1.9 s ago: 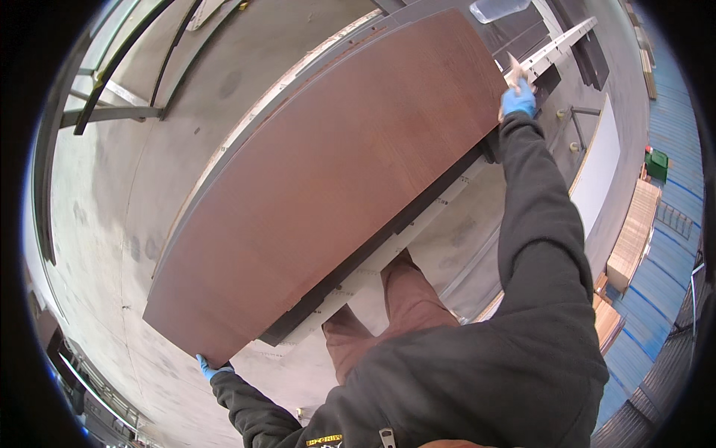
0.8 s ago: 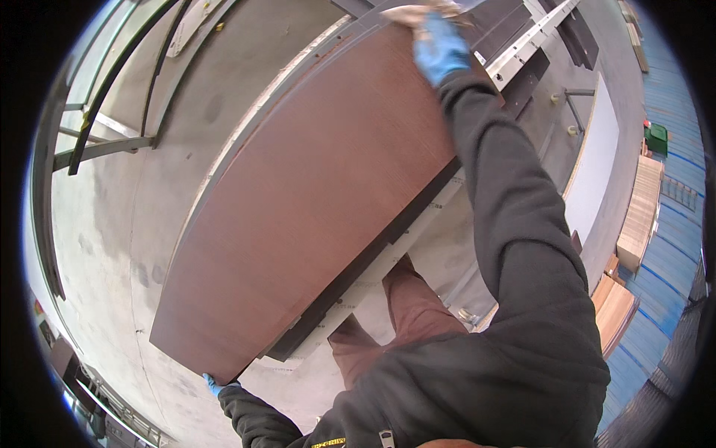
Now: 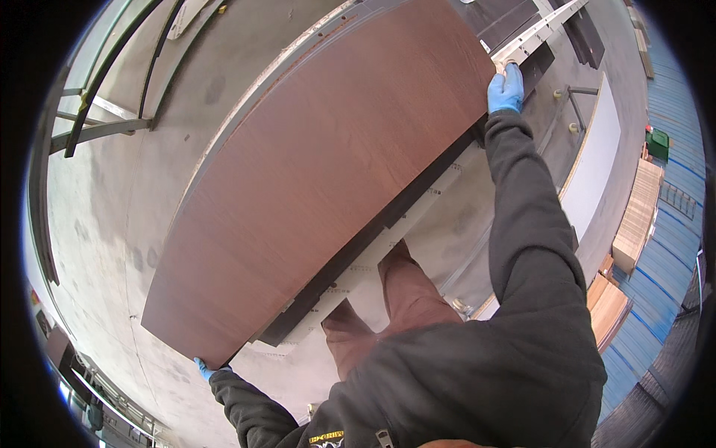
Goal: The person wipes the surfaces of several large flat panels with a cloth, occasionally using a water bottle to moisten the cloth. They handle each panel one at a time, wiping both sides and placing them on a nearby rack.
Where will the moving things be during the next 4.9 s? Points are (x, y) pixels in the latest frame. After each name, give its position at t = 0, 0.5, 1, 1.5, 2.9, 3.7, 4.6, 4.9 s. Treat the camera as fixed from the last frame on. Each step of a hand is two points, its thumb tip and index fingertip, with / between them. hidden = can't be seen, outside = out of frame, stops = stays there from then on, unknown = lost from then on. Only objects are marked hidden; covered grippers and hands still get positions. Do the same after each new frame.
reddish-brown wooden panel: (313, 162) (303, 175) (292, 191) (278, 198) (312, 173) (318, 154) (273, 106) (266, 60)
beige cloth: (501, 67) (505, 74) (440, 47) (189, 370) (441, 73) hidden (503, 64) (503, 64)
right hand: (500, 69)/(504, 60) (500, 85)/(511, 74) (407, 68)/(432, 46) (220, 366)/(200, 366) (457, 103)/(457, 78) (453, 25)/(455, 28) outside outside

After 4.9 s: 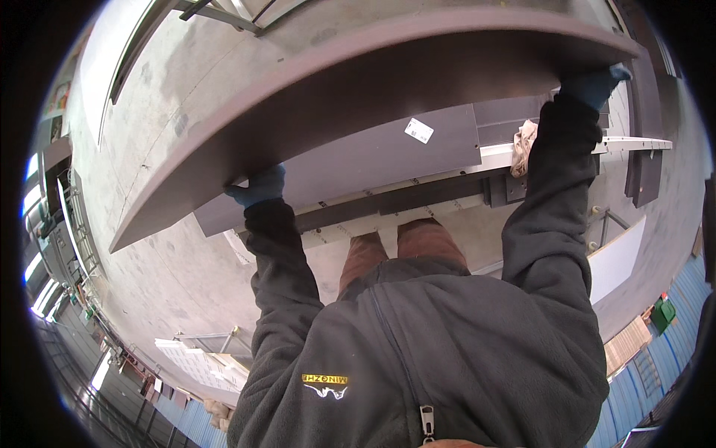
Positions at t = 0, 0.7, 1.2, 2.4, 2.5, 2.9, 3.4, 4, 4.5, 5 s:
reddish-brown wooden panel: (352, 78) (356, 191) (348, 182) (366, 135) (366, 135) (366, 136) (359, 117) stops
beige cloth: (524, 148) hidden hidden (528, 136) (527, 136) (549, 149) (545, 169) (603, 138) (606, 120) (572, 102)
clear plastic water bottle: (562, 78) (562, 78) (562, 78) (562, 78) (562, 78) (562, 78) (562, 78) (562, 78) (571, 105) (557, 143)
left hand: (226, 185)/(243, 154) (271, 169)/(271, 152) (278, 170)/(281, 150) (352, 154)/(305, 128) unknown
right hand: (583, 55)/(610, 62) (576, 141)/(548, 123) (549, 152)/(541, 135) (518, 155)/(528, 139) (514, 152)/(524, 138) (557, 151)/(553, 148) (568, 172)/(548, 136) (610, 150)/(604, 132) (613, 129)/(605, 116) (588, 109)/(569, 99)

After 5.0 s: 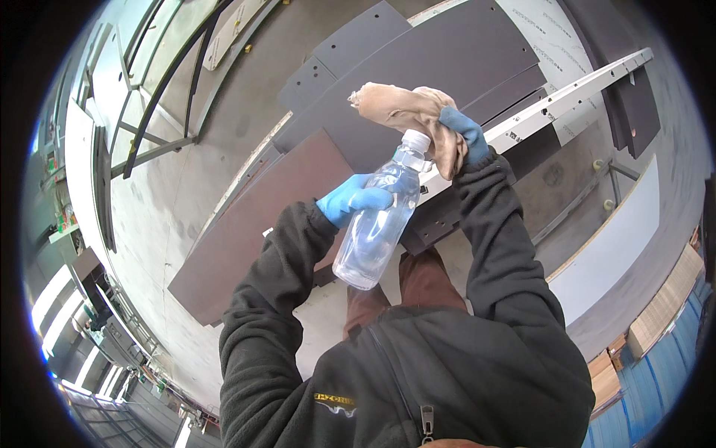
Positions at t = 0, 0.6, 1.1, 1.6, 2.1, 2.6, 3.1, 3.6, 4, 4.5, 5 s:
reddish-brown wooden panel: (257, 218) (257, 218) (257, 218) (257, 218) (257, 218) (277, 232) (276, 237) (286, 230) (285, 230) (284, 228) (279, 226)
beige cloth: (416, 116) (399, 130) (404, 127) (485, 109) (463, 148) (303, 165) (225, 225) (306, 176) (350, 186) (352, 204) (366, 206)
clear plastic water bottle: (380, 213) (355, 218) (358, 207) (398, 113) (366, 120) (349, 117) stops
left hand: (387, 198)/(404, 193) (360, 192)/(383, 201) (372, 188)/(382, 187) (362, 71)/(387, 67) (383, 108)/(344, 81) (231, 276)/(216, 286) stops
right hand: (445, 109)/(418, 109) (428, 119)/(401, 114) (430, 123)/(398, 113) (520, 122)/(493, 104) (491, 155)/(471, 139) (310, 194)/(310, 172) (243, 224)/(227, 212) (321, 185)/(309, 160) (351, 208)/(348, 187) (350, 234)/(353, 214) (358, 225)/(376, 212)

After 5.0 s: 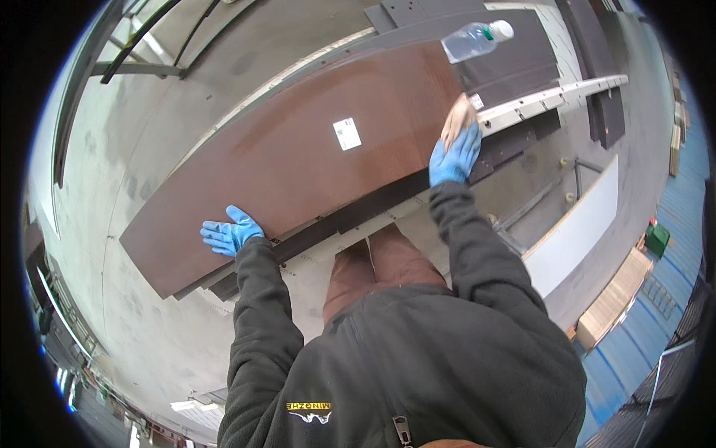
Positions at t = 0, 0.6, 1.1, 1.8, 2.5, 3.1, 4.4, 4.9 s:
reddish-brown wooden panel: (289, 162) (280, 168) (252, 182) (248, 186) (288, 175) (286, 169) (248, 184) (206, 202)
beige cloth: (458, 119) (295, 82) (246, 121) (271, 117) (418, 82) (276, 176) (263, 203) (151, 236)
left hand: (229, 207)/(203, 225) (236, 208)/(208, 225) (160, 285)/(161, 295) (167, 278)/(166, 278) (164, 285)/(163, 285) (162, 282)/(163, 280) (166, 278)/(165, 279) (167, 278)/(164, 275)
right hand: (440, 139)/(468, 125) (300, 104)/(304, 75) (243, 134)/(246, 111) (265, 121)/(270, 105) (399, 97)/(413, 75) (292, 200)/(293, 182) (270, 230)/(265, 207) (161, 240)/(153, 228)

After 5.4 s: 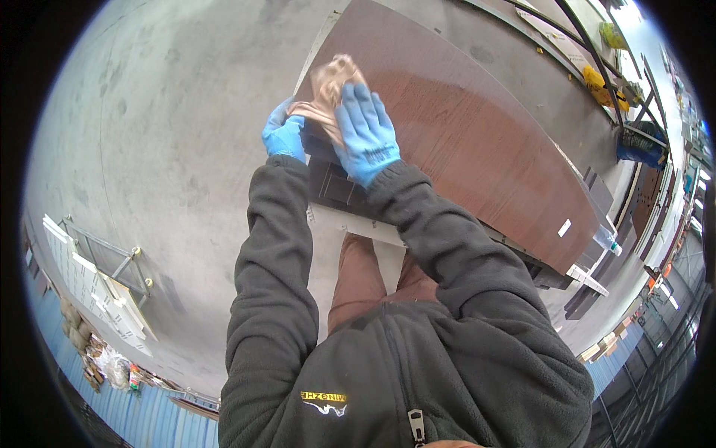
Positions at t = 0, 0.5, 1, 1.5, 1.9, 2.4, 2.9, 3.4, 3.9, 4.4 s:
reddish-brown wooden panel: (464, 140) (465, 126) (441, 122) (435, 123) (439, 120) (447, 123) (451, 128) (461, 141) (455, 136) (453, 138)
beige cloth: (330, 92) (390, 28) (343, 8) (341, 10) (335, 140) (281, 108) (575, 191) (335, 41) (490, 186) (331, 138)
left hand: (306, 106)/(295, 96) (294, 103)/(295, 99) (291, 101)/(295, 97) (278, 99)/(299, 93) (228, 115)/(296, 93) (246, 110)/(283, 100) (290, 106)/(294, 98) (281, 107)/(286, 99) stops
right hand: (347, 137)/(354, 104) (387, 73)/(399, 45) (352, 33)/(352, 10) (334, 33)/(340, 7) (372, 173)/(353, 149) (302, 109)/(287, 82) (567, 171)/(570, 173) (337, 76)/(335, 57) (457, 201)/(449, 183) (365, 172)/(354, 152)

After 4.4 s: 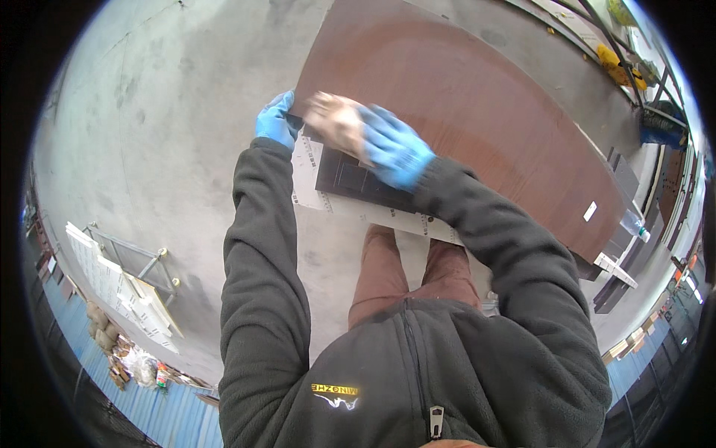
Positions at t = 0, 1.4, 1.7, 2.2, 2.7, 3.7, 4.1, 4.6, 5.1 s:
reddish-brown wooden panel: (464, 118) (480, 138) (473, 134) (478, 140) (475, 145) (544, 170) (531, 168) (543, 206) (518, 302)
beige cloth: (336, 123) (539, 188) (592, 227) (542, 132) (617, 206) (604, 243) stops
left hand: (287, 95)/(298, 88) (263, 91)/(268, 89) (271, 89)/(254, 105) (312, 109)/(286, 123) (314, 110)/(284, 123) (397, 150)/(383, 158) (436, 162)/(430, 172) (440, 176)/(452, 181) (534, 184)/(546, 175)
right hand: (374, 155)/(360, 136) (532, 212)/(549, 203) (581, 227)/(592, 230) (552, 168)/(562, 157) (609, 199)/(619, 202) (606, 227)/(603, 229) (604, 218)/(593, 226) (612, 280)/(597, 279) (528, 389)/(538, 368)

